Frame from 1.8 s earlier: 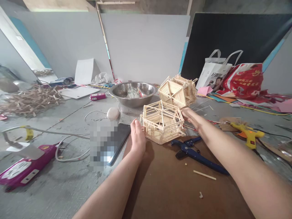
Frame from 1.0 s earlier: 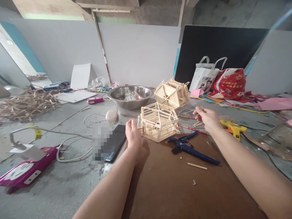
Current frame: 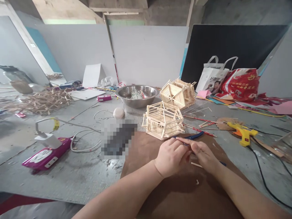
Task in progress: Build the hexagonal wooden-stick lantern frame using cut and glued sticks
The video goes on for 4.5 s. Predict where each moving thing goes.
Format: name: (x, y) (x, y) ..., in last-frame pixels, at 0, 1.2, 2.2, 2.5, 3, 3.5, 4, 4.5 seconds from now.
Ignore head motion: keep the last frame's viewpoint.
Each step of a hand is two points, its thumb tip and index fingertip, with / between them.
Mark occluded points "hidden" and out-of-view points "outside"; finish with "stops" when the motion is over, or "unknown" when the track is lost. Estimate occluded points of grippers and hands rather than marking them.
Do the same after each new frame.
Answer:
thin wooden stick: (186, 142) (161, 124) (162, 123) (164, 125) (183, 141) (183, 142) (184, 145) (184, 142)
left hand: (190, 153)/(189, 157) (168, 137)/(158, 127) (170, 137)/(162, 127) (172, 138)/(168, 130) (181, 141)/(176, 152) (186, 147)/(184, 155) (187, 149)/(183, 157) (185, 148)/(184, 156)
right hand: (191, 144)/(176, 141) (185, 138)/(185, 144) (184, 138)/(186, 145) (184, 137)/(185, 144) (186, 138)/(185, 143) (185, 141)/(182, 145) (185, 140)/(183, 147) (188, 137)/(182, 140)

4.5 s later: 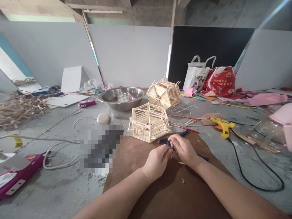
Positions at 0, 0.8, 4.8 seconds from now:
yellow hot glue gun: (224, 125) (224, 125) (158, 99)
left hand: (170, 150)/(170, 159) (176, 151)/(176, 150) unknown
right hand: (173, 139)/(168, 142) (172, 147)/(158, 144) (158, 108)/(166, 109)

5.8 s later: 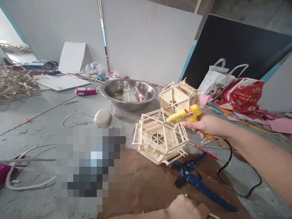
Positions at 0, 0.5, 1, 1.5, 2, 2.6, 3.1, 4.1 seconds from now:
left hand: outside/(202, 215) outside/(202, 216) outside/(204, 217) outside/(204, 217) outside/(203, 218) outside/(201, 217) outside outside/(206, 218)

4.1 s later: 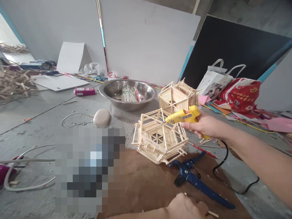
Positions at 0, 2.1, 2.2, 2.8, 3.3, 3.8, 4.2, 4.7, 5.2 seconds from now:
yellow hot glue gun: (187, 116) (239, 145) (243, 149) stops
thin wooden stick: (185, 195) hidden hidden (165, 143) (164, 136) (159, 135) (157, 136) (156, 134) (161, 137)
left hand: outside/(205, 217) outside (199, 208)/(192, 209) (162, 164)/(160, 164) (169, 155)/(165, 156) (162, 152)/(158, 155) (161, 153)/(156, 156) (160, 152)/(156, 154) (162, 158)/(158, 164)
right hand: (180, 125)/(187, 128) (236, 149)/(236, 153) (227, 157)/(225, 157) (202, 185)/(198, 178) (201, 182)/(197, 175) (205, 172)/(200, 169) (200, 177)/(197, 173) (202, 180)/(202, 175) (205, 174)/(203, 169)

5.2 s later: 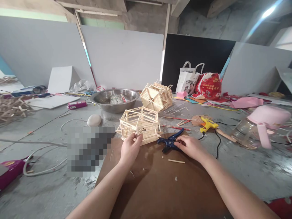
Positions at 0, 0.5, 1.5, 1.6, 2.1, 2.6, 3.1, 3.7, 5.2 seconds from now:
thin wooden stick: (139, 123) (137, 123) (137, 127) stops

